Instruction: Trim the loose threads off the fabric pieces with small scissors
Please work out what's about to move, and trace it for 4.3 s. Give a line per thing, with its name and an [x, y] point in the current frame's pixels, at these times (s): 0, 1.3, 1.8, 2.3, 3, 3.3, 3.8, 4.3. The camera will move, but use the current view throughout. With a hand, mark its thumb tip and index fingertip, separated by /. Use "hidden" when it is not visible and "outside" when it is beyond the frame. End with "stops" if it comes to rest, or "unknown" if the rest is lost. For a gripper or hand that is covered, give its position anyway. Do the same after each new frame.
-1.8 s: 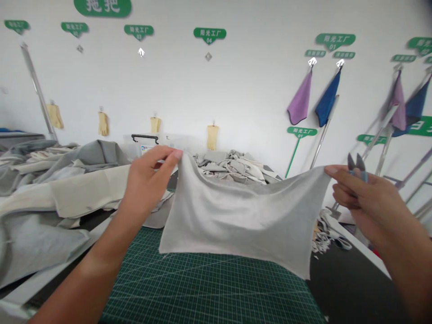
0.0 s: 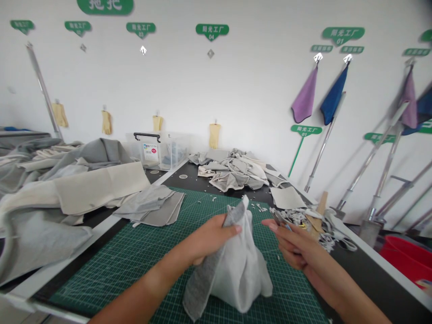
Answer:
small blue thread snips: [282, 221] [304, 221] [306, 223] [301, 227] [266, 239] [266, 243] [271, 245] [284, 240]
pale gray rectangular cloth: [233, 265] hidden [65, 203] [64, 208] stops
large gray hemmed cloth: [165, 211] [165, 211] [165, 211] [165, 211] [254, 285] [259, 290] [254, 290] [261, 273]
small light gray folded cloth: [142, 202] [142, 202] [142, 202] [166, 206] [219, 215] [204, 216] [186, 210] [186, 210]
cream white cloth: hidden hidden hidden hidden [231, 246] [231, 246] [232, 243] [203, 222]
right hand: [271, 224]/[265, 228] [294, 225]/[288, 222] [297, 229]/[292, 227] [291, 231]/[286, 228] [258, 240]/[256, 241] [259, 245]/[257, 244] [264, 241]/[262, 243] [277, 236]/[276, 237]

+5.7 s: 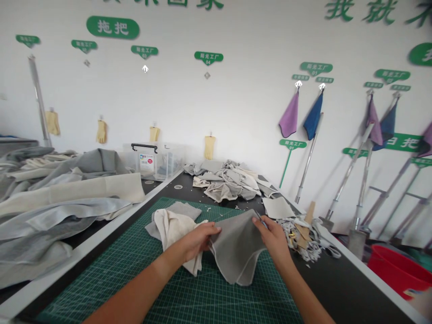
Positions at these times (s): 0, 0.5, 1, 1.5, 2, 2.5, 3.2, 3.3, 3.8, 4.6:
small blue thread snips: [261, 220] [255, 225] [251, 230] [251, 230] [252, 230] [255, 230] [260, 226] [263, 226] [270, 226] [245, 237]
large gray hemmed cloth: [237, 245] [233, 246] [231, 250] [231, 250] [230, 251] [230, 249] [232, 242] [235, 243] [240, 239] [235, 245]
left hand: [221, 230]/[221, 230] [215, 225]/[218, 228] [216, 227]/[218, 231] [216, 226]/[220, 230] [212, 220]/[222, 223] [214, 226]/[219, 228] [210, 215]/[211, 217] [213, 221]/[216, 218] [216, 241]/[224, 217] [222, 230]/[225, 228]
right hand: [256, 219]/[258, 230] [251, 224]/[256, 236] [248, 229]/[251, 240] [247, 229]/[251, 240] [248, 227]/[254, 239] [249, 226]/[251, 237] [255, 223]/[257, 234] [259, 223]/[259, 234] [264, 222]/[266, 235] [238, 231]/[239, 231]

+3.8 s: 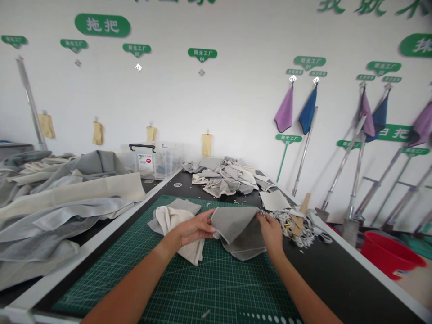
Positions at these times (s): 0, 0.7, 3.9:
small blue thread snips: [265, 217] [241, 227] hidden
large gray hemmed cloth: [238, 230] [232, 236] [234, 259]
left hand: [214, 232]/[222, 210] [219, 222]/[222, 220] [210, 200]/[211, 205]
right hand: [260, 213]/[261, 225] [235, 222]/[236, 222] unknown

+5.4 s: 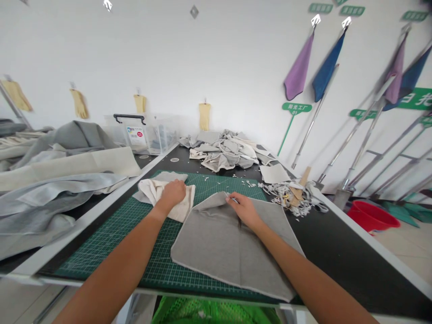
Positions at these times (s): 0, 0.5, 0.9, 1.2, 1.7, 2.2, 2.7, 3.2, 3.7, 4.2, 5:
small blue thread snips: [235, 199] [234, 199] [233, 198] [232, 198] [234, 197] [233, 198] [231, 200] [223, 194] [215, 189] [213, 190] [213, 191]
large gray hemmed cloth: [233, 245] [234, 244] [234, 245] [234, 246] [233, 245] [233, 246] [234, 247] [229, 240] [221, 231] stops
small light gray folded cloth: [165, 179] [145, 175] stops
cream white cloth: [165, 196] [145, 191] stops
left hand: [184, 186]/[182, 188] [199, 183]/[200, 186] [220, 199]/[219, 202] [223, 199]/[223, 202] [221, 194]/[224, 196] [221, 194]/[224, 197] [221, 198]/[224, 199] [211, 188]/[213, 190] [204, 185]/[205, 187] [206, 188]/[209, 189] [207, 189]/[209, 191]
right hand: [228, 198]/[227, 202] [228, 198]/[228, 202] [228, 197]/[227, 201] [228, 197]/[228, 203] [228, 196]/[229, 202] [227, 197]/[227, 202] [226, 200]/[226, 205] [219, 194]/[220, 200] [211, 186]/[212, 193] [210, 189]/[211, 195] [209, 190]/[211, 195]

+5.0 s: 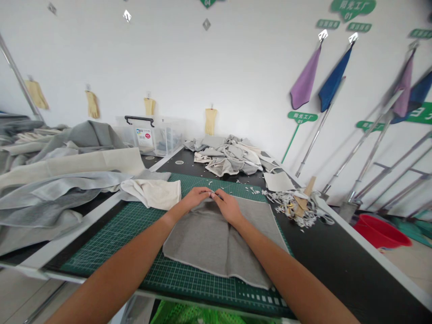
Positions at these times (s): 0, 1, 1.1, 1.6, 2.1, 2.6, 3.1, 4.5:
small blue thread snips: [217, 195] [222, 193] [222, 193] [235, 179] [281, 148] [399, 115] [273, 183] [226, 201]
large gray hemmed cloth: [224, 238] [225, 237] [225, 237] [232, 232] [250, 204] [245, 144] [225, 244] [219, 254]
left hand: [212, 193]/[214, 195] [212, 191]/[214, 194] [212, 192]/[214, 193] [217, 196]/[218, 196] [215, 184]/[214, 187] [181, 108]/[187, 104] [205, 179]/[204, 182] [217, 197]/[218, 198]
right hand: [214, 194]/[215, 200] [215, 193]/[217, 197] [216, 193]/[217, 197] [228, 179]/[230, 182] [269, 147]/[270, 150] [356, 119]/[370, 135] [265, 183]/[274, 190] [222, 200]/[222, 205]

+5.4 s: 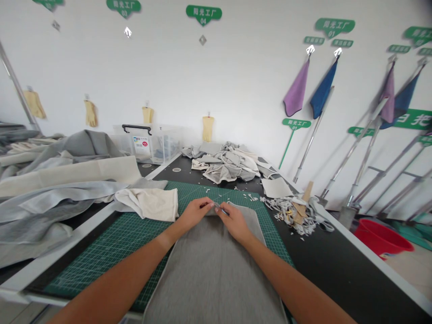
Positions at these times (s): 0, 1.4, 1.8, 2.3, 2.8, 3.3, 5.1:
small blue thread snips: [222, 210] [223, 206] [223, 208] [222, 209] [222, 210] [222, 211] [242, 193]
right hand: [219, 209]/[222, 216] [222, 206]/[219, 205] [219, 208]/[218, 205] [219, 209]/[216, 208] [218, 210]/[216, 210] [218, 211]/[216, 210] [237, 189]/[235, 191]

